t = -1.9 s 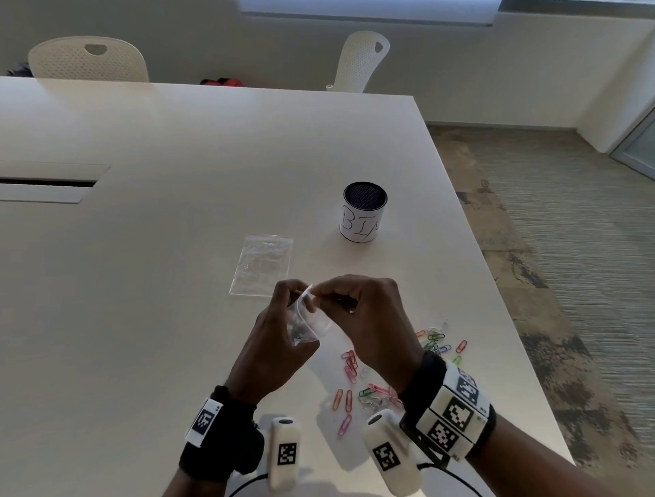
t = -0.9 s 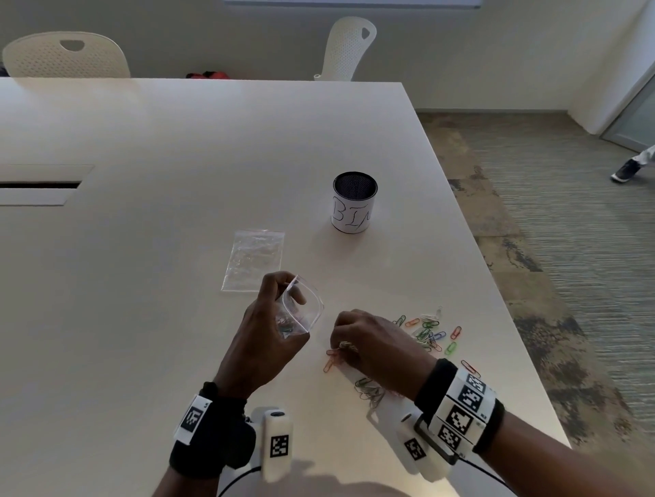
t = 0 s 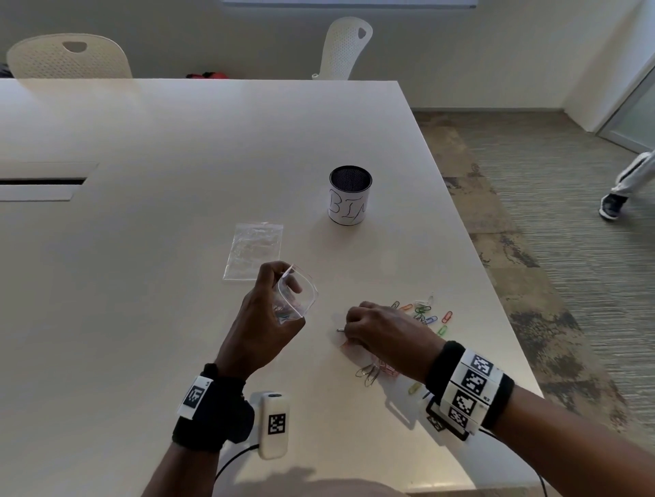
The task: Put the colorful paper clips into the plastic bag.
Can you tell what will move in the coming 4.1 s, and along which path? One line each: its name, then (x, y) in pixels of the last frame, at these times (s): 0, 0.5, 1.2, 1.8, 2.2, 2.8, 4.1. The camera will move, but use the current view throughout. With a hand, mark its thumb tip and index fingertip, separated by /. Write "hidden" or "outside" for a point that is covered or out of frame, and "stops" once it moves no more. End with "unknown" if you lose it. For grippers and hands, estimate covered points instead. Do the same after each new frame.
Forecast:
colorful paper clips: (387, 364) (382, 350) (382, 350) (392, 345) (382, 343) (385, 350) (360, 338)
right hand: (352, 337)/(346, 342) (353, 316)/(353, 312) (305, 280)/(305, 280) (395, 353)/(392, 289) (372, 357)/(366, 328) (380, 326)/(378, 324) (318, 287)/(304, 288)

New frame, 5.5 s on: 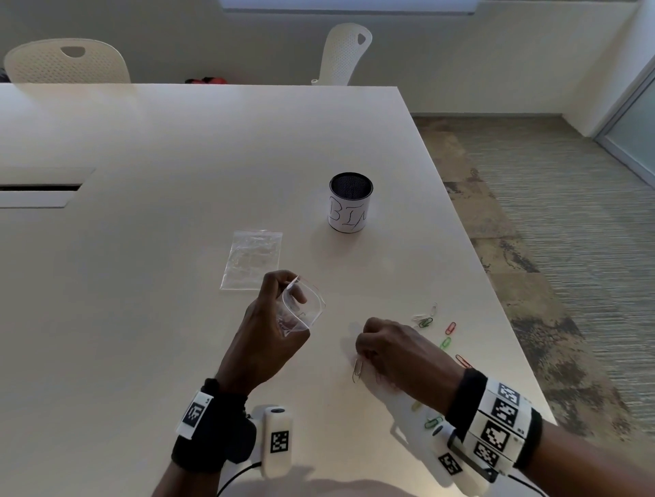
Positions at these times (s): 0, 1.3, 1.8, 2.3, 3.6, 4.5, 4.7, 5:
colorful paper clips: (420, 354) (394, 362) (394, 362) (408, 369) (387, 355) (390, 366) stops
left hand: (303, 328)/(297, 285) (310, 330)/(302, 286) (314, 334)/(311, 290) (316, 332)/(313, 288) (315, 333)/(310, 288) (312, 335)/(308, 289) (316, 335)/(308, 288) (319, 336)/(311, 290)
right hand: (368, 350)/(363, 360) (337, 280)/(331, 278) (438, 337)/(448, 300) (420, 344)/(417, 320) (399, 334)/(392, 338) (310, 307)/(299, 303) (316, 300)/(307, 295) (332, 298)/(323, 291)

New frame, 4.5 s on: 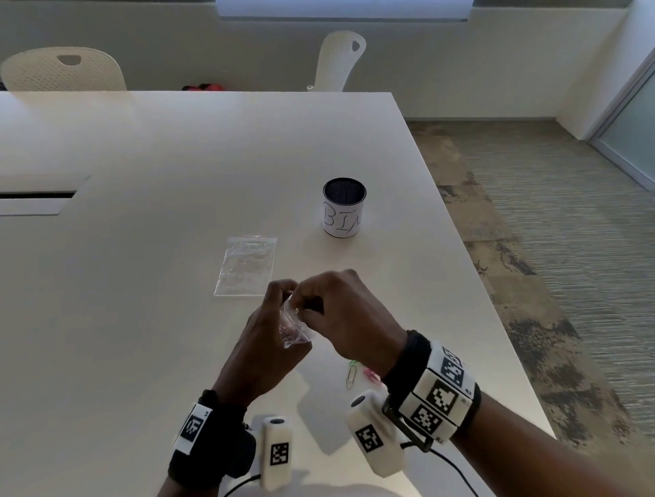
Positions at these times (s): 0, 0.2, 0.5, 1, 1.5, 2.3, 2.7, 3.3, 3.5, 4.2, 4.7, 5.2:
colorful paper clips: (366, 374) (366, 374) (366, 374) (366, 374) (395, 375) (372, 364) (362, 366) (362, 366) (362, 366) (364, 362) (365, 361) (366, 354)
right hand: (303, 313)/(291, 309) (309, 307)/(299, 301) (324, 304)/(315, 297) (448, 433)/(456, 354) (408, 392)/(416, 369) (381, 356)/(381, 355) (380, 328)/(380, 324) (296, 314)/(289, 301) (301, 308)/(290, 298) (362, 377)/(346, 342) (372, 343)/(364, 351) (377, 322)/(373, 315)

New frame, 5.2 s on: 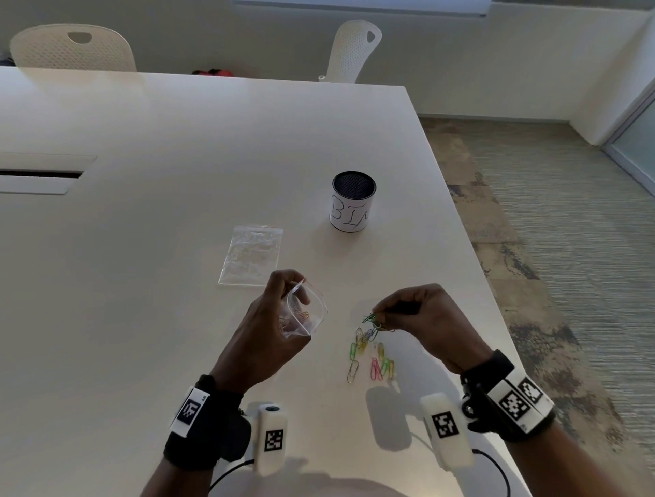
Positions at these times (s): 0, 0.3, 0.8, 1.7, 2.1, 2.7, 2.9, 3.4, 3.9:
colorful paper clips: (370, 350) (362, 364) (362, 364) (357, 355) (365, 356) (378, 358) stops
right hand: (381, 319)/(378, 312) (349, 293)/(347, 282) (307, 293)/(296, 291) (350, 363)/(346, 352) (372, 341)/(354, 338) (369, 314)/(370, 309) (338, 301)/(341, 294) (340, 298)/(334, 293) (375, 387)/(384, 338)

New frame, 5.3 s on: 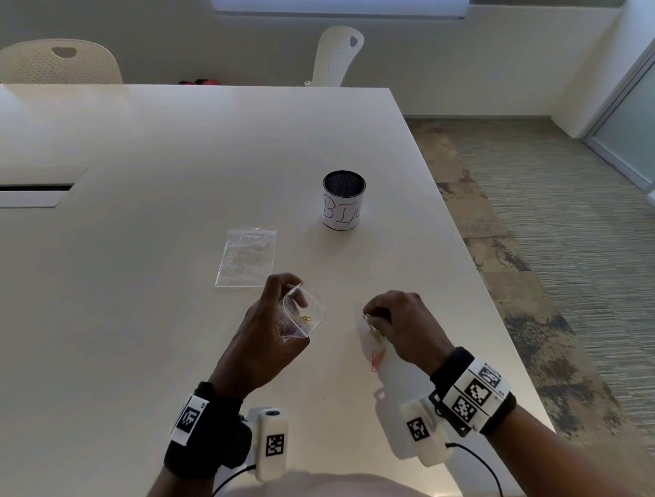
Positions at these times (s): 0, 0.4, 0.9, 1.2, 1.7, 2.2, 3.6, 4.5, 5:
colorful paper clips: (376, 340) (365, 327) (293, 325) (297, 325) (295, 324) (299, 324) (295, 321) stops
right hand: (370, 319)/(364, 314) (358, 298)/(356, 294) (307, 301)/(298, 296) (309, 292)/(304, 286) (373, 341)/(370, 313) (378, 356)/(376, 348) (302, 301)/(301, 301) (381, 357)/(370, 351) (332, 301)/(336, 299)

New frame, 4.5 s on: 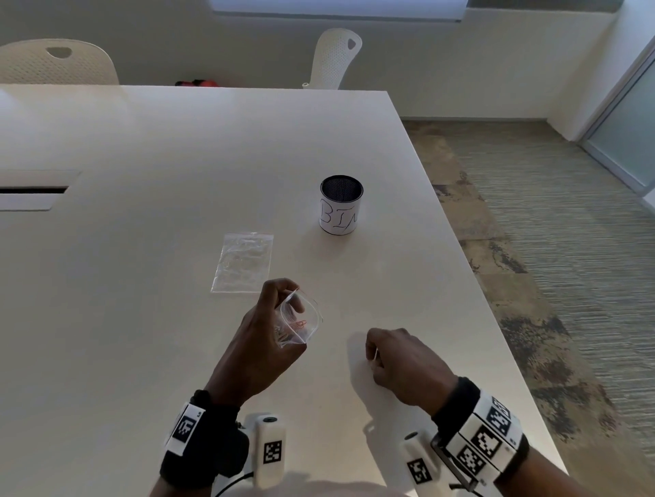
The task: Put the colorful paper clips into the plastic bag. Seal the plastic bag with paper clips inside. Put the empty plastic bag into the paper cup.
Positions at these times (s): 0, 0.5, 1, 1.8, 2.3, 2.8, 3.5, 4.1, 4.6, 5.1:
clear plastic zip bag: (297, 320) (295, 319) (283, 319) (318, 317) (338, 330) (338, 332) (338, 334) (338, 326) (336, 311) (316, 276)
colorful paper clips: (293, 328) (291, 328) (280, 328) (319, 328) (338, 344) (338, 344) (338, 345) (338, 341) (326, 323) (312, 294)
left hand: (301, 340)/(297, 294) (306, 341)/(294, 290) (307, 335)/(278, 281) (284, 306)/(286, 305) (329, 299)/(328, 297) (334, 303)/(334, 297) (337, 303)/(337, 302) (312, 300)/(305, 305) (330, 288)/(325, 288) (256, 251)/(243, 230)
right hand: (378, 364)/(368, 358) (329, 309)/(334, 308) (286, 339)/(295, 333) (341, 298)/(341, 292) (362, 306)/(360, 298) (351, 301)/(352, 300) (345, 302)/(350, 308) (362, 292)/(366, 297) (338, 345)/(325, 304) (312, 298)/(315, 288)

